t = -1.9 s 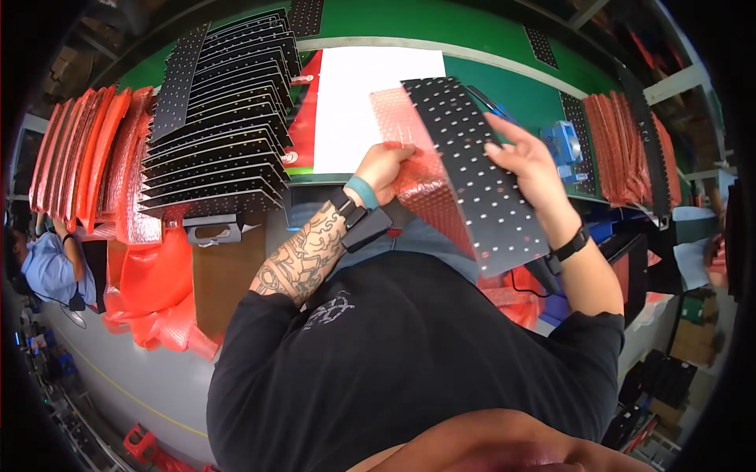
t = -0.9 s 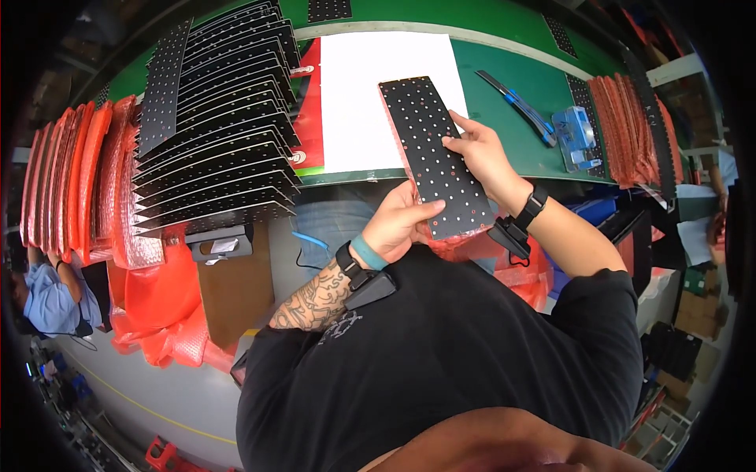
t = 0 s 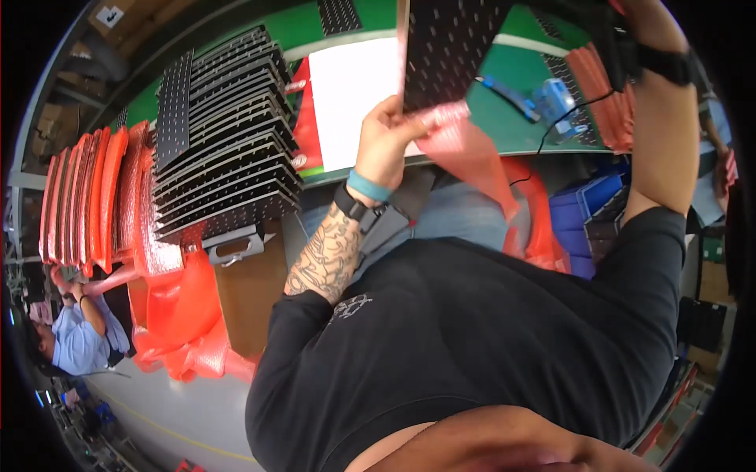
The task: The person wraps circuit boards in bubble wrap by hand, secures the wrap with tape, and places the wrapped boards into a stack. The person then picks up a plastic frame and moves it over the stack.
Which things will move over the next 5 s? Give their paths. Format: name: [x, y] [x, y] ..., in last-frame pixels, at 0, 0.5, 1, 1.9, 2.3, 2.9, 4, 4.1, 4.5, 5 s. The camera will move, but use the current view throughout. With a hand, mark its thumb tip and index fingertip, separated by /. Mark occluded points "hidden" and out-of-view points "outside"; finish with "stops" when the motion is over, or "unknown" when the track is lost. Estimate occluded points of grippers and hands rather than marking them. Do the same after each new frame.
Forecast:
pink bubble wrap strip and bundle: [446, 127] [484, 85] [464, 74] [414, 82] [415, 60] [382, 80] [343, 102] [339, 105] stops
black circuit board: [449, 41] [462, 14] outside hidden hidden hidden hidden hidden hidden hidden
black circuit board: [546, 24] [546, 24] [546, 24] [546, 24] [546, 24] [546, 24] [546, 24] [546, 24] [575, 26] [561, 27]
left hand: [430, 120]/[428, 102] [460, 64]/[470, 69] [447, 75]/[460, 72] [385, 89]/[423, 89] [402, 74]/[419, 71] [381, 103]/[390, 100] [346, 134]/[350, 134] stops

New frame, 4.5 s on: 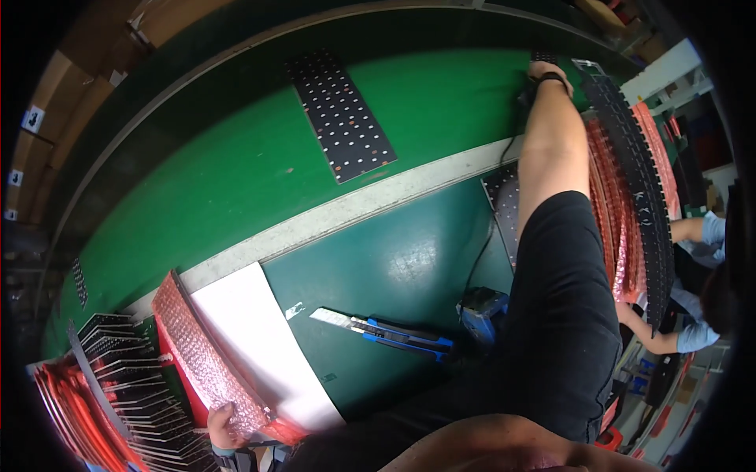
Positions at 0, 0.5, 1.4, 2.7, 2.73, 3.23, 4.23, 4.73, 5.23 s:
pink bubble wrap strip and bundle: [209, 354] [208, 356] [208, 348] [215, 351] [215, 351] [214, 353] [220, 354] [222, 352] [217, 373]
black circuit board: [545, 60] [523, 66] outside [171, 76] [171, 76] [171, 76] hidden hidden hidden
black circuit board: [340, 114] [340, 114] hidden [429, 104] [430, 103] [304, 39] [242, 32] hidden hidden
black circuit board: [79, 281] [79, 281] [79, 281] [79, 281] [79, 281] [79, 281] [79, 281] [89, 272] outside
left hand: [226, 405]/[230, 385] [225, 404]/[231, 388] [228, 392]/[232, 370] [234, 400]/[237, 376] [233, 399]/[237, 375] [238, 403]/[242, 379] [245, 407]/[249, 386] [248, 386]/[255, 373] [233, 398]/[233, 381]
right hand: [529, 71]/[540, 73] [519, 73]/[532, 79] [347, 24]/[361, 25] [474, 119]/[498, 109] [475, 119]/[498, 107] [400, 41]/[394, 43] [280, 45]/[286, 37] [143, 215]/[151, 193] [115, 334]/[123, 291]

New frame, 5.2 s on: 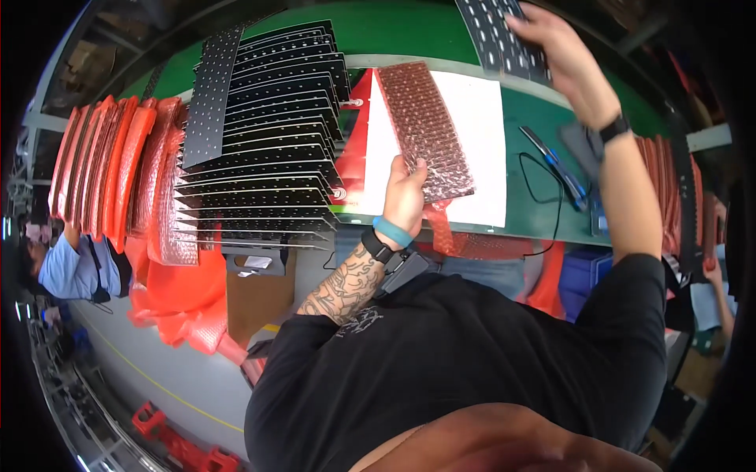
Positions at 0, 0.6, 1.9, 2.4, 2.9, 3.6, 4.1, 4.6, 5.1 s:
pink bubble wrap strip and bundle: [424, 132] [403, 156] [407, 174] [581, 275] [670, 296] [519, 267] [591, 248] [656, 316] [576, 219]
black circuit board: [502, 29] [430, 176] [454, 197] [595, 227] [706, 177] [570, 328] [636, 253] [694, 147] [631, 105]
left hand: [425, 160]/[426, 150] [411, 180]/[427, 172] [454, 207]/[442, 175] [607, 309]/[641, 240] [626, 384]/[676, 342] [508, 296]/[522, 285] [593, 250]/[599, 244] [627, 313]/[639, 299] [574, 137]/[607, 154]
right hand: [504, 19]/[492, 16] [453, 167]/[461, 135] [476, 122]/[485, 100] unknown

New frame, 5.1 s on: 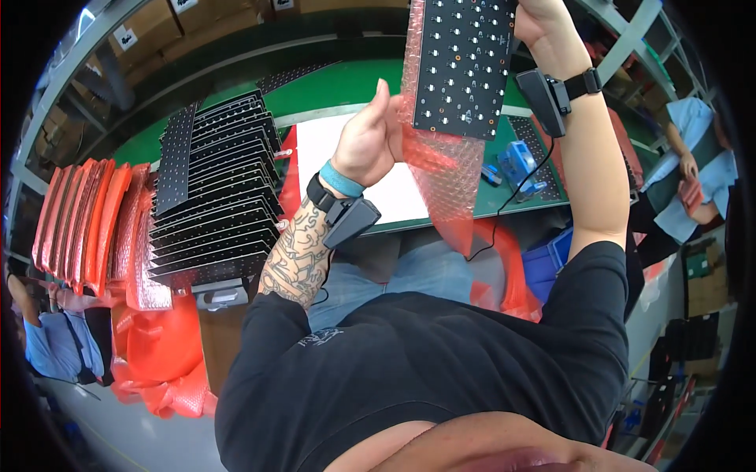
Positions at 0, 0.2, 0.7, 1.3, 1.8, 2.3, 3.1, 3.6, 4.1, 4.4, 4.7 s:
pink bubble wrap strip and bundle: [439, 147] [422, 153] [421, 150] [411, 112] [394, 180] [382, 185] [361, 167] [342, 170] [340, 166] [336, 173] [329, 174]
black circuit board: [463, 61] [436, 71] [433, 78] hidden hidden hidden hidden hidden hidden hidden hidden
black circuit board: [295, 76] [295, 76] [295, 76] [295, 76] [295, 76] [295, 76] [295, 76] [345, 66] [371, 53] [335, 127] [331, 133]
left hand: [399, 90]/[442, 95] [381, 91]/[420, 91] [396, 103]/[421, 100] [361, 115]/[379, 107] [370, 175]/[395, 169] [379, 199]/[382, 188] [363, 189]/[366, 182] [346, 195]/[343, 191] [330, 183]/[342, 183] [333, 183]/[351, 178] [331, 186]/[349, 178]
right hand: outside outside outside [446, 92]/[448, 84] [414, 193]/[421, 189] [413, 198]/[406, 193] [385, 184]/[394, 189] [353, 67]/[371, 71] [399, 60]/[399, 63] [371, 165]/[377, 152] [372, 175]/[379, 154]

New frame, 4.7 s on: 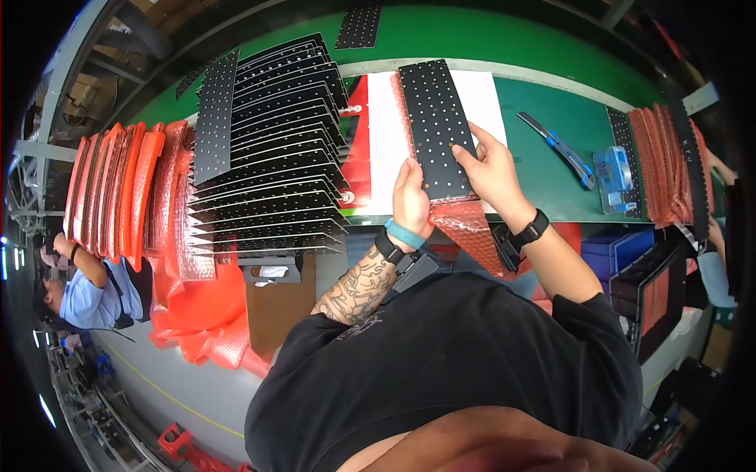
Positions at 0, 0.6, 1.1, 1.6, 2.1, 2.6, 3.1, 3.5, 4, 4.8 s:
pink bubble wrap strip and bundle: [409, 142] [401, 142] [463, 202] [531, 129] [513, 144] [527, 126] [495, 155] [488, 155] [451, 139] [466, 113]
black circuit board: [438, 130] [425, 139] [487, 138] [569, 58] [586, 78] hidden hidden hidden hidden hidden
left hand: [410, 158]/[431, 150] [436, 168]/[437, 154] [457, 160]/[442, 121] [492, 84]/[506, 83] [493, 108]/[505, 110] [511, 107]/[528, 101] [470, 150]/[509, 153] [486, 174]/[498, 168] [457, 160]/[461, 147] [421, 85]/[435, 81]
right hand: [460, 151]/[470, 126] [459, 152]/[474, 129] [508, 21]/outside unknown

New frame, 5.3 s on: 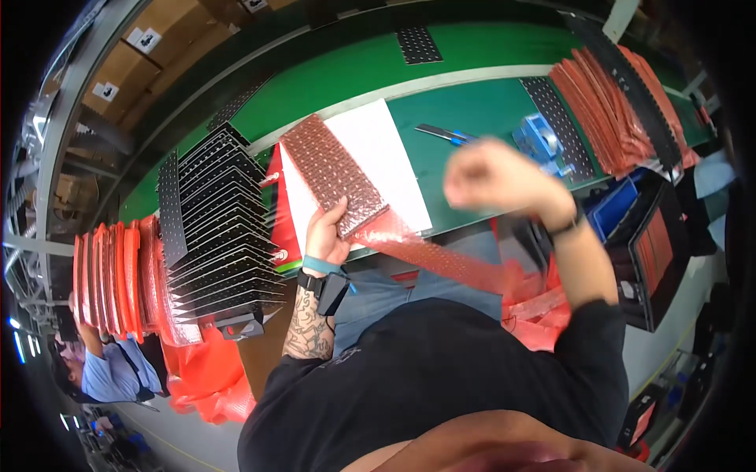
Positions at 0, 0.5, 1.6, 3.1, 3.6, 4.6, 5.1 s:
pink bubble wrap strip and bundle: [334, 177] [336, 175] [315, 191] [336, 165] [376, 167] [360, 172] [350, 176]
black circuit board: [418, 45] [437, 38] [306, 182] [266, 153] hidden hidden hidden
black circuit board: [234, 106] [234, 106] [234, 106] [234, 106] [234, 106] [341, 54] [363, 42]
left hand: [342, 198]/[346, 185] [334, 210]/[337, 198] [323, 206]/[337, 194] [344, 138]/[348, 118] [371, 168]/[405, 155] [362, 209]/[368, 197] [349, 205]/[364, 200]
right hand: [452, 193]/[458, 187] [437, 44]/[450, 44] [359, 191]/[365, 155] [258, 67]/[192, 28] [410, 169]/[382, 163] [347, 55]/[367, 63] [382, 27]/[388, 27]

